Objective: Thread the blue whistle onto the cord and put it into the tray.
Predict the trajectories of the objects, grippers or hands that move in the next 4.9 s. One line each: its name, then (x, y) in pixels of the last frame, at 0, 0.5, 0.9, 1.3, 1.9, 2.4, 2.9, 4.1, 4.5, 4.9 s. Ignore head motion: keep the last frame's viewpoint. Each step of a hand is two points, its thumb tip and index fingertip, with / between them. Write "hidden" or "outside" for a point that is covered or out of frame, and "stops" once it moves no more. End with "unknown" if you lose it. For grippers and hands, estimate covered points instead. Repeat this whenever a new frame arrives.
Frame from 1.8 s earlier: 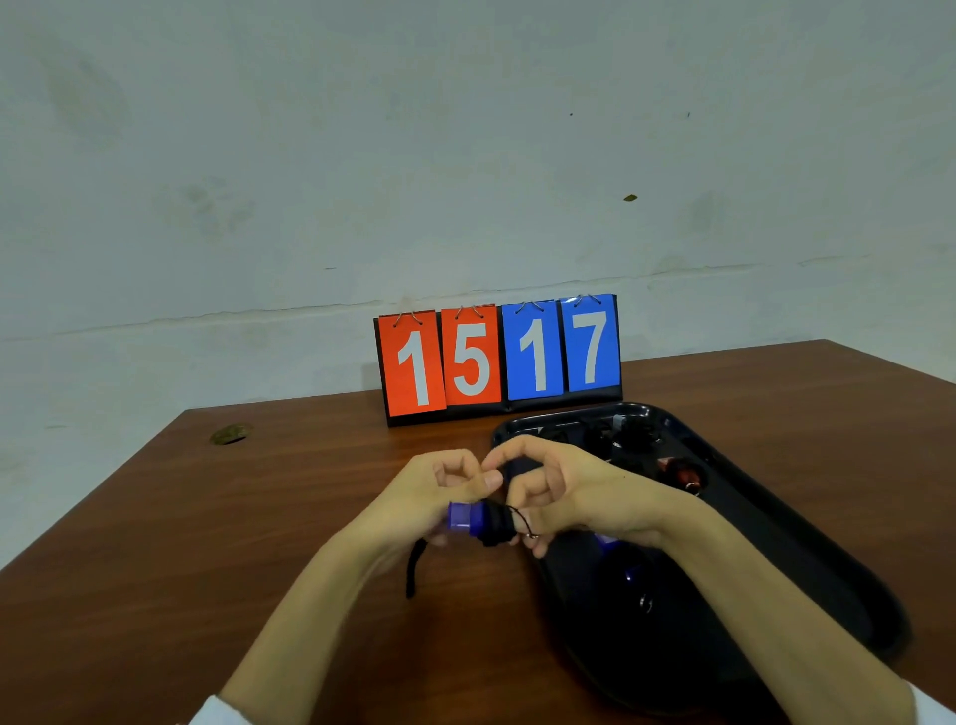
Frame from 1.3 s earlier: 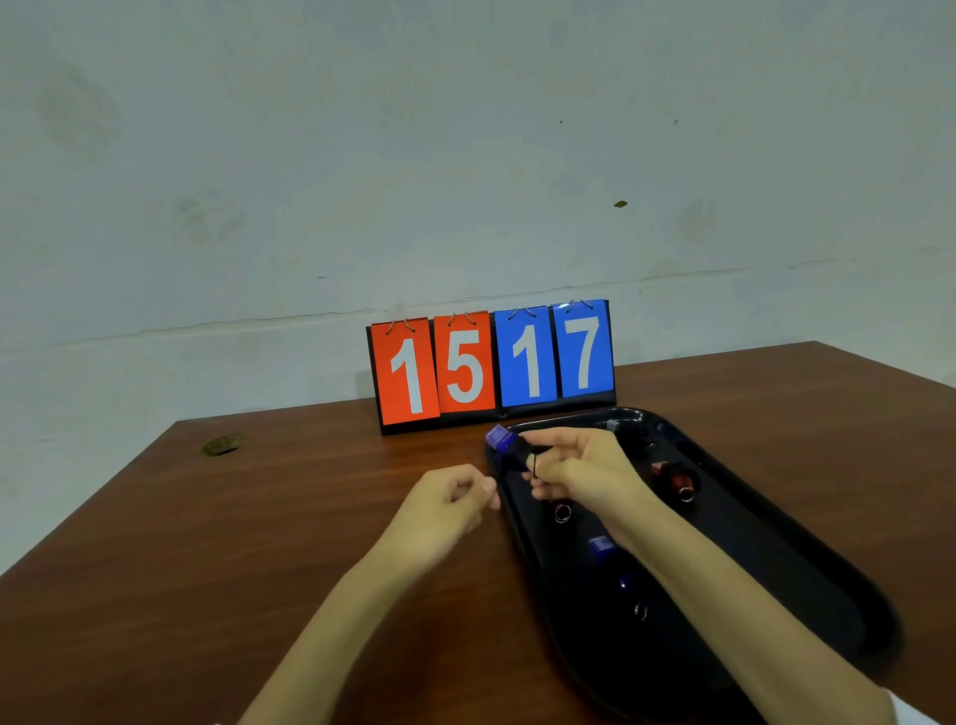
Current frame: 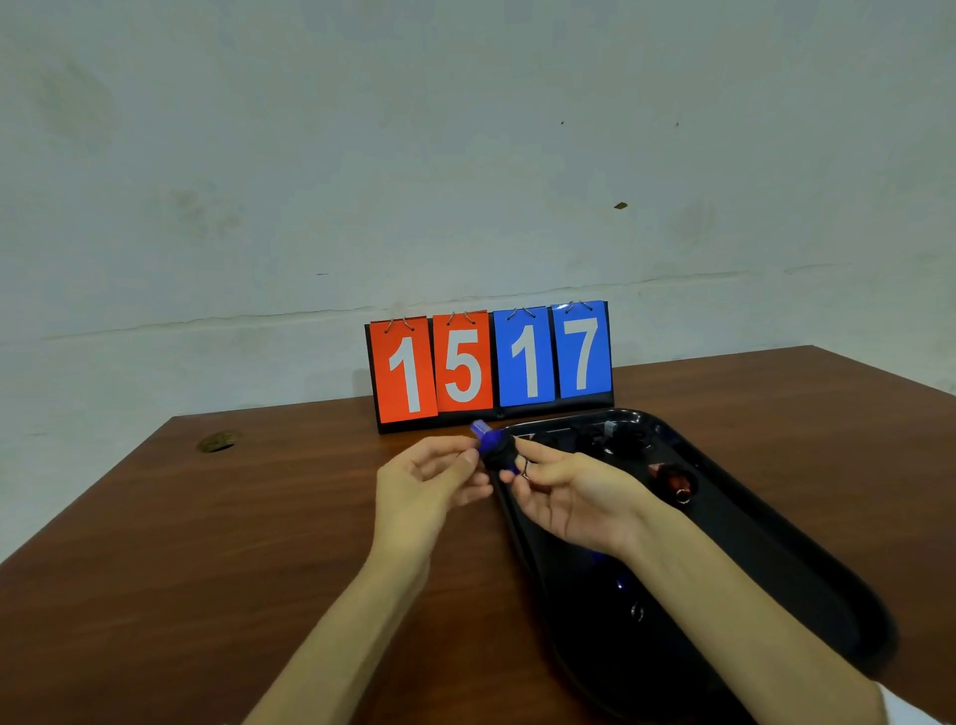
blue whistle with black cord: (494, 448) (492, 458) (493, 467) (490, 476) (494, 475) (488, 473) (494, 473) (508, 480) (710, 489) (716, 540)
left hand: (472, 460)/(476, 440) (473, 459)/(471, 432) (479, 469)/(493, 447) (471, 467)/(474, 461) (476, 475)/(492, 468) (470, 465)/(478, 461) (479, 477)/(492, 474) (486, 467)/(493, 454) (710, 479)/(717, 459) (717, 529)/(723, 515)
right hand: (513, 475)/(488, 440) (511, 491)/(485, 462) (509, 499)/(486, 470) (505, 505)/(493, 475) (507, 502)/(494, 473) (497, 503)/(478, 483) (507, 507)/(493, 485) (526, 456)/(518, 476) (731, 495)/(728, 460) (740, 549)/(738, 520)

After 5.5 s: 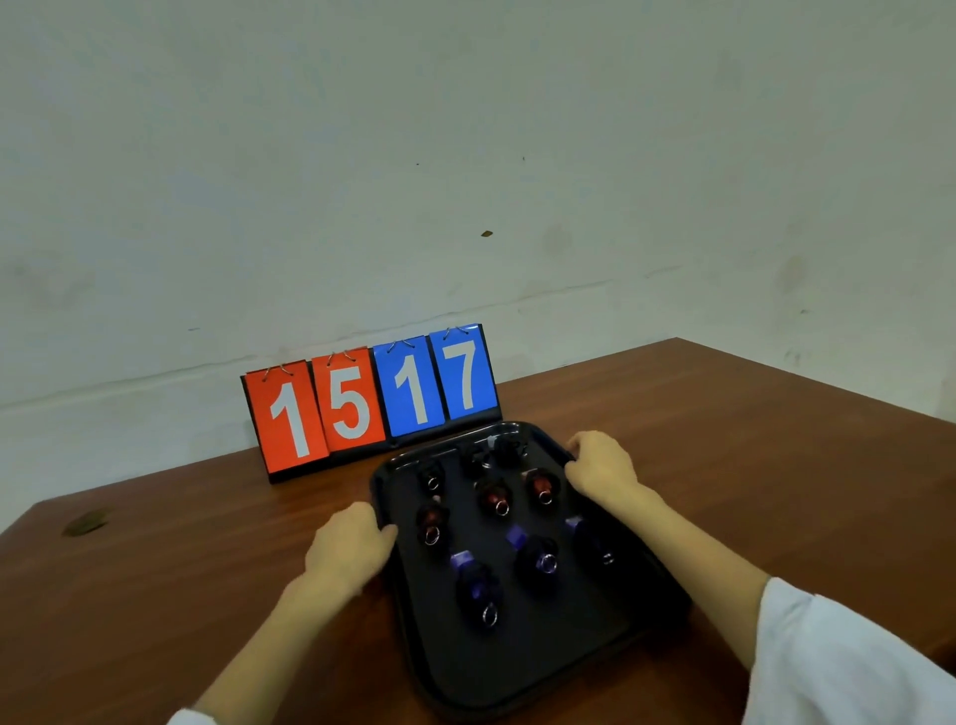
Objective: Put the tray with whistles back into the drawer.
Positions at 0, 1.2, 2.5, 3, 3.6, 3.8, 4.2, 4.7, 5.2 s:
black plastic tray: (520, 556) outside outside outside outside outside outside outside outside
left hand: (391, 522)/(376, 534) (697, 588)/(692, 589) outside (920, 714)/(921, 677) outside/(901, 715) outside outside outside outside
right hand: (575, 466)/(569, 459) outside outside outside outside outside outside outside outside

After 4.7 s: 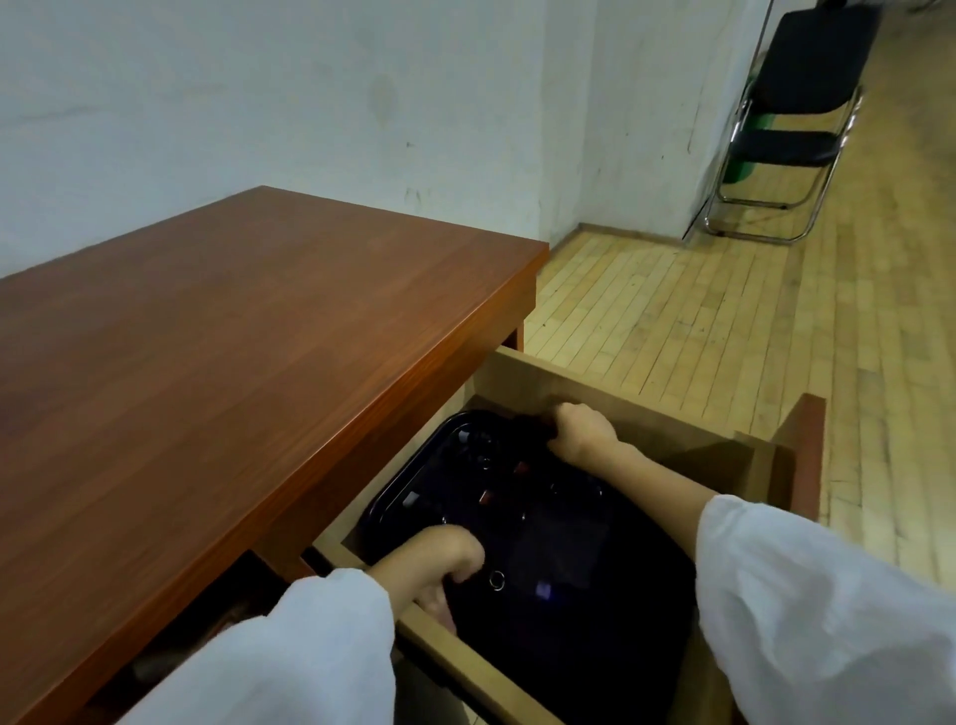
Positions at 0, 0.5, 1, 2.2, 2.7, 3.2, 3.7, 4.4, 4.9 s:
wooden desk drawer: (568, 538) (568, 538) (568, 538) (568, 538) (568, 538) (568, 538) (568, 538) (558, 556) (501, 514)
left hand: (462, 582)/(446, 595) (567, 609)/(577, 559) (537, 536)/(544, 519) (519, 464)/(531, 445) (462, 464)/(464, 453) (589, 598)/(599, 566) (594, 579)/(609, 561) (817, 690)/(821, 702) (601, 594)/(608, 605)
right hand: (553, 438)/(551, 431) (578, 511)/(574, 482) (583, 471)/(589, 466) (594, 503)/(599, 481) (597, 462)/(597, 460) (590, 515)/(590, 492) (602, 441)/(598, 432) (760, 612)/(767, 626) (612, 556)/(623, 550)

